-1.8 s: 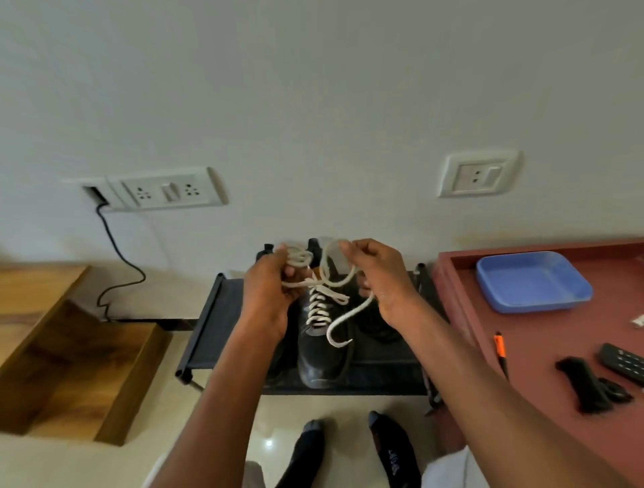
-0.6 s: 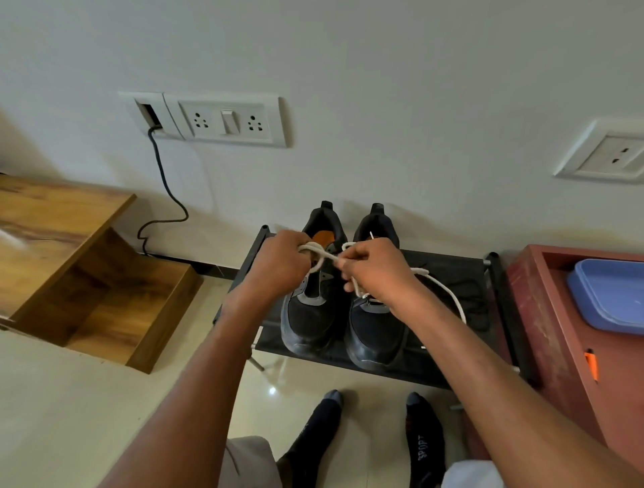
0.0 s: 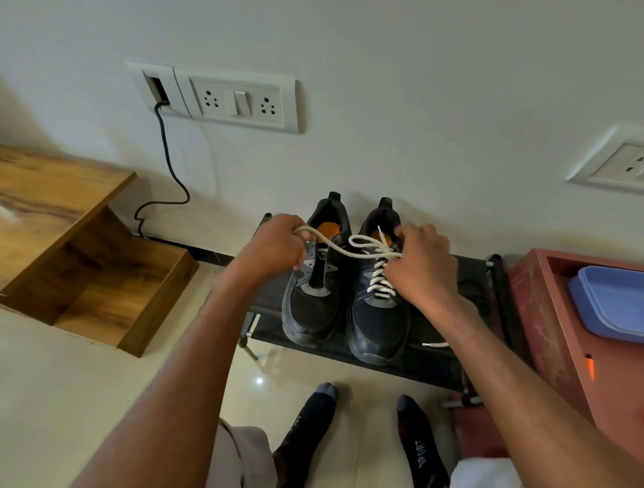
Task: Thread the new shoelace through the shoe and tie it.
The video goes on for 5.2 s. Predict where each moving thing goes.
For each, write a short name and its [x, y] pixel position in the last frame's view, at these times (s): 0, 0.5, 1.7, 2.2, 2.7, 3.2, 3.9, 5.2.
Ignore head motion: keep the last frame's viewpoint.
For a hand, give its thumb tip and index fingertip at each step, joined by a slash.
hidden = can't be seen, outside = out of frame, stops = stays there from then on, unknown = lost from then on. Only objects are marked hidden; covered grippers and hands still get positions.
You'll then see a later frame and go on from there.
loose white shoelace: [347, 253] [381, 266] [399, 295] [404, 297] [408, 300] [409, 304] [411, 304] [427, 283]
left hand: [298, 238]/[307, 243] [331, 253]/[319, 266] [334, 265]/[318, 264] [350, 255]/[338, 252] [338, 250]/[321, 253] [339, 259]/[328, 264] [340, 258]/[326, 254] [319, 277]/[325, 280]
right hand: [397, 263]/[393, 242] [327, 270]/[329, 277] [374, 260]/[378, 260] [379, 260]/[375, 256] [371, 258]/[371, 240] [372, 263]/[373, 233] [370, 248]/[374, 241] [344, 272]/[338, 272]

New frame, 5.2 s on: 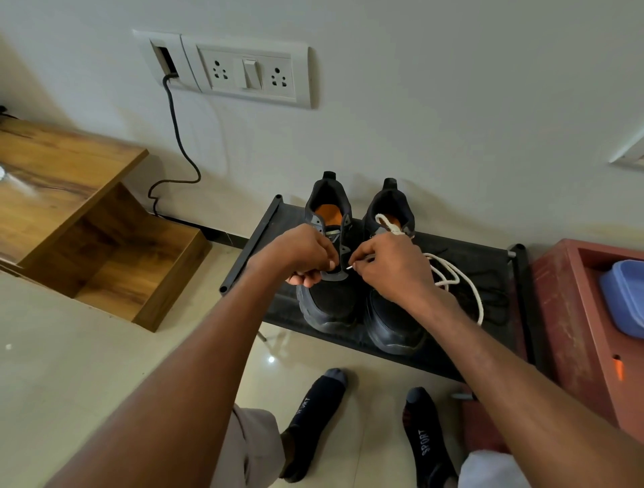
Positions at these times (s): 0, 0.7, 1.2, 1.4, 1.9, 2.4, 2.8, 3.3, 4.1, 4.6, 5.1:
loose white shoelace: [443, 272] [442, 277] [442, 275] [441, 276] [440, 274] [440, 273] [440, 275] [436, 271] [432, 274] [432, 276] [439, 285]
left hand: [327, 261]/[334, 265] [328, 263]/[335, 265] [330, 268]/[336, 266] [330, 269]/[337, 266] [333, 270]/[337, 268] [333, 261]/[332, 267] [337, 259]/[334, 263] [317, 232]/[308, 236] [302, 254]/[334, 242] [300, 263]/[322, 248] [293, 261]/[297, 240]
right hand: [354, 257]/[348, 257] [351, 261]/[343, 249] [359, 261]/[347, 243] [352, 260]/[343, 249] [360, 269]/[334, 226] [360, 256]/[343, 245] [352, 253]/[345, 248] [353, 257]/[342, 252] [330, 258]/[325, 258] [327, 263]/[320, 262] [324, 261]/[323, 256]

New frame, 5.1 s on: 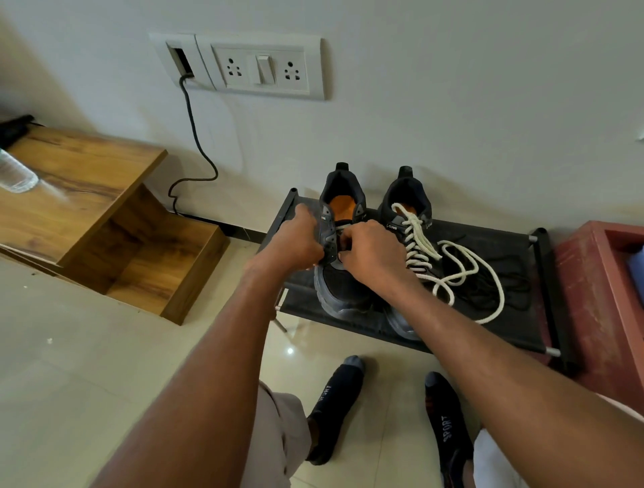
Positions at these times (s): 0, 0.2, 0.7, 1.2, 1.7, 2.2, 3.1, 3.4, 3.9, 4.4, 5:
loose white shoelace: [459, 272] [457, 271] [461, 265] [455, 260] [452, 261] [456, 260] [453, 258] [330, 240] [347, 255] [326, 253] [349, 258]
left hand: [313, 253]/[315, 232] [315, 257]/[326, 256] [332, 250]/[330, 250] [344, 237]/[318, 253] [322, 206]/[314, 225] [341, 259]/[321, 258] [339, 250]/[330, 250] [314, 173]/[304, 185] [340, 246]/[329, 254] [327, 250]/[297, 249] [348, 254]/[329, 265]
right hand: [343, 251]/[341, 247] [345, 251]/[342, 252] [345, 284]/[343, 244] [339, 282]/[343, 241] [336, 291]/[346, 225] [335, 290]/[346, 224] [335, 291]/[345, 224] [337, 290]/[348, 224] [335, 291]/[346, 225] [334, 289]/[348, 217] [360, 254]/[371, 256]

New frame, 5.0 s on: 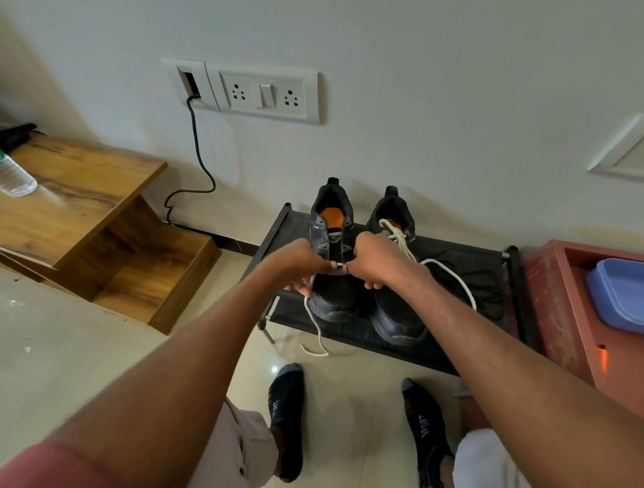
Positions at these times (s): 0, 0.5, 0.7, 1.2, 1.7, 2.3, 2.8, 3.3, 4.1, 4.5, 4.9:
loose white shoelace: [338, 267] [336, 264] [334, 264] [333, 228] [337, 165] [339, 190] [345, 245] [325, 240] [342, 260] [332, 258] [329, 259]
left hand: [337, 263]/[319, 273] [311, 256]/[312, 261] [309, 251]/[307, 267] [325, 121]/[328, 128] [331, 9]/[343, 15] [295, 94]/[297, 95] [340, 261]/[346, 240] [292, 235]/[292, 230] [337, 293]/[333, 227] [322, 252]/[322, 216] [321, 255]/[309, 259]
right hand: [348, 264]/[358, 266] [343, 277]/[356, 262] [343, 275]/[361, 269] [353, 146]/[341, 167] [366, 29]/[348, 59] [363, 117]/[354, 124] [367, 261]/[363, 260] [361, 249]/[363, 255] [385, 242]/[384, 237] [351, 254]/[347, 237] [349, 265]/[354, 263]

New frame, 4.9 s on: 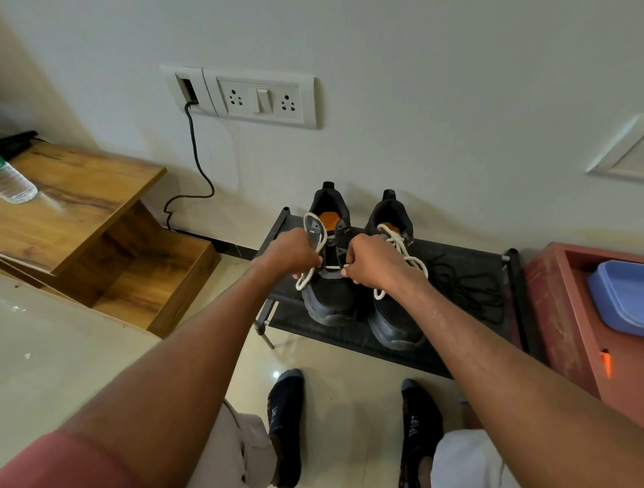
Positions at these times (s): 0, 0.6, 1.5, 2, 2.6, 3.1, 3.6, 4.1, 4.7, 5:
loose white shoelace: [327, 264] [340, 264] [333, 183] [347, 126] [343, 79] [353, 50] [357, 40] [353, 37] [337, 274] [332, 267]
left hand: [319, 259]/[307, 263] [320, 260]/[330, 250] [310, 25]/[328, 69] outside outside outside outside outside [249, 170]/[264, 142] [298, 244]/[313, 247]
right hand: [347, 269]/[353, 267] [346, 255]/[349, 271] [362, 59]/[346, 88] outside outside outside outside outside [363, 203]/[363, 206] [354, 245]/[348, 246]

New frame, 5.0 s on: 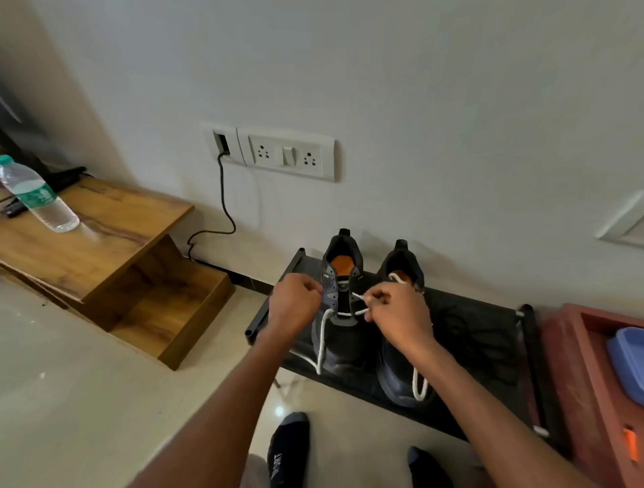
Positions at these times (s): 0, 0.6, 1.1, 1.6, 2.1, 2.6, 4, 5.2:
loose white shoelace: [342, 314] [329, 314] stops
left hand: [310, 290]/[324, 293] [320, 298]/[335, 263] [320, 302]/[341, 281] [318, 304]/[332, 272] [317, 304]/[326, 297] [331, 302]/[326, 301] [342, 307]/[320, 306] [344, 280]/[326, 284]
right hand: [364, 294]/[358, 294] [344, 302]/[341, 299] [342, 301]/[343, 300] [341, 302]/[337, 300] [340, 300]/[337, 295] [339, 311]/[332, 303] [332, 331]/[346, 282] [330, 329]/[344, 282]

